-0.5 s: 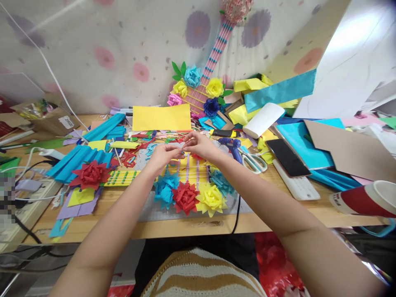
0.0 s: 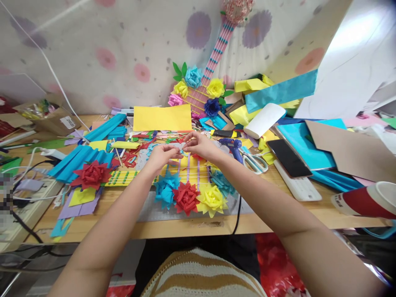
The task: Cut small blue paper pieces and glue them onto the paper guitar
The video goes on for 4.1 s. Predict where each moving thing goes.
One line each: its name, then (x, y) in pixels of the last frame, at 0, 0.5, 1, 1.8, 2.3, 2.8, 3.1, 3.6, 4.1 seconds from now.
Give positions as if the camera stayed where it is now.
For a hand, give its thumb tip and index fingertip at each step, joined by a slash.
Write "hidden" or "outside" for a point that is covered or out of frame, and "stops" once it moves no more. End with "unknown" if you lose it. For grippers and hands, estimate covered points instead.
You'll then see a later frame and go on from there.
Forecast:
white-handled scissors: (251, 162) (251, 162) (251, 162) (251, 162) (251, 162) (251, 161) (270, 135) (190, 154) (184, 154)
small blue paper piece: (182, 149) (181, 149) (174, 150) (168, 152) (166, 146) (156, 151) (161, 152) (168, 150) (161, 151)
left hand: (182, 149)/(180, 150) (180, 150)/(179, 149) (175, 147)/(171, 147) (170, 151)/(167, 150) (166, 146)/(165, 144) (158, 150)/(155, 149) (161, 152)/(158, 151) (166, 151)/(163, 150) (167, 153)/(163, 151)
right hand: (184, 151)/(186, 142) (184, 150)/(186, 142) (187, 151)/(180, 143) (189, 145)/(179, 137) (257, 145)/(263, 144) (252, 162)/(258, 164) (261, 143)/(265, 141) (189, 162)/(196, 153) (183, 165)/(192, 156)

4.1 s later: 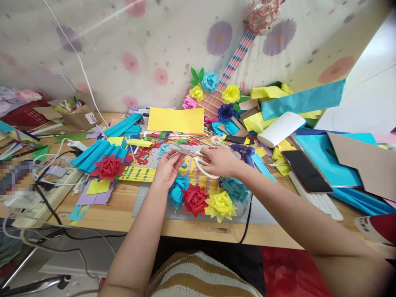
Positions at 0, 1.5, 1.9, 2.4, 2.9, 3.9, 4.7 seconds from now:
white-handled scissors: (197, 156) (207, 132) (280, 125) (263, 164) stops
blue hot glue gun: (245, 152) (245, 152) (245, 152) (245, 152) (246, 151) (214, 141) (213, 142)
small blue paper piece: (174, 151) (167, 152) (165, 150) (170, 151) (181, 141) (188, 146) (189, 147)
left hand: (180, 154)/(176, 151) (174, 154)/(171, 151) (166, 153)/(164, 151) (171, 151)/(169, 151) (186, 142)/(182, 140) (191, 149)/(187, 145) (192, 149)/(188, 145)
right hand: (195, 167)/(204, 158) (206, 137)/(214, 137) (272, 130)/(284, 133) (258, 164)/(264, 163) (239, 156)/(244, 160) (210, 148)/(206, 143) (209, 149)/(207, 145)

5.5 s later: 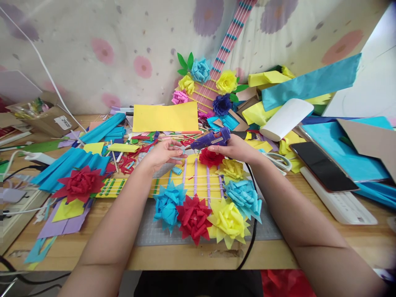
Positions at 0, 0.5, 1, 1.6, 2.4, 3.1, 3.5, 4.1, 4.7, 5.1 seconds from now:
blue hot glue gun: (213, 139) (213, 139) (213, 139) (213, 139) (228, 128) (259, 106) (259, 106) (258, 106) stops
left hand: (186, 152)/(181, 147) (186, 152)/(181, 146) (185, 151)/(180, 145) (187, 152)/(179, 146) (185, 151)/(176, 145) (183, 156)/(187, 149) (185, 157)/(186, 150) (185, 156)/(192, 144) stops
right hand: (208, 149)/(203, 143) (209, 149)/(204, 143) (208, 150)/(204, 143) (208, 150)/(203, 144) (220, 138)/(222, 141) (254, 111)/(252, 123) (253, 111)/(253, 123) (252, 111)/(252, 124) stops

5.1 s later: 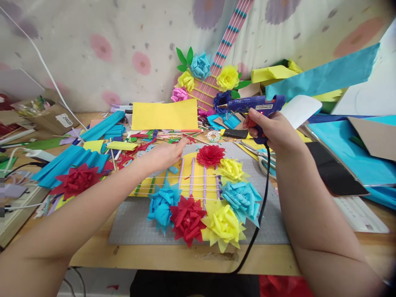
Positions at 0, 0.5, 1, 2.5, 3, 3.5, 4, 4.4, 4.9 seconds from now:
left hand: (178, 156)/(186, 143) (178, 158)/(187, 144) (178, 158)/(186, 146) (183, 154)/(190, 143) (182, 155)/(189, 144) (182, 156)/(189, 146) (182, 158)/(191, 146) (186, 151)/(190, 142) (186, 156)/(187, 146)

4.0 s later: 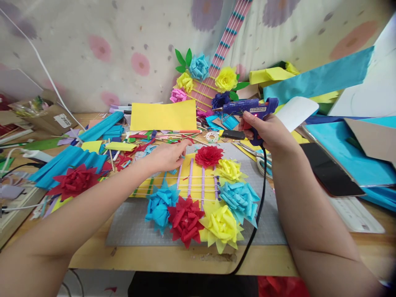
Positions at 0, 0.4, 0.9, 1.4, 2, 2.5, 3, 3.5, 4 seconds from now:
left hand: (181, 158)/(190, 147) (184, 152)/(189, 143) (184, 157)/(185, 147) (183, 157)/(186, 147) (185, 158)/(187, 147) (183, 159)/(186, 147) (181, 158)/(187, 146) (182, 159)/(186, 146) (184, 144)/(183, 145)

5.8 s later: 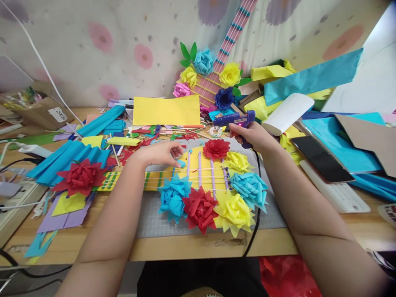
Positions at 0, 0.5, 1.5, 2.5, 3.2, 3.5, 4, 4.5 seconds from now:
blue hot glue gun: (237, 120) (237, 120) (241, 117) (244, 115) (238, 118) stops
yellow paper guitar with flowers: (189, 177) (188, 176) (188, 163) stops
small folded blue paper strip: (181, 164) (181, 164) (180, 152) stops
left hand: (183, 167)/(182, 156) (187, 159)/(179, 163) (180, 152)/(178, 150) (181, 152)/(178, 151) (183, 151)/(179, 150) (183, 150)/(179, 150) (180, 148)/(179, 146) (180, 153)/(180, 152)

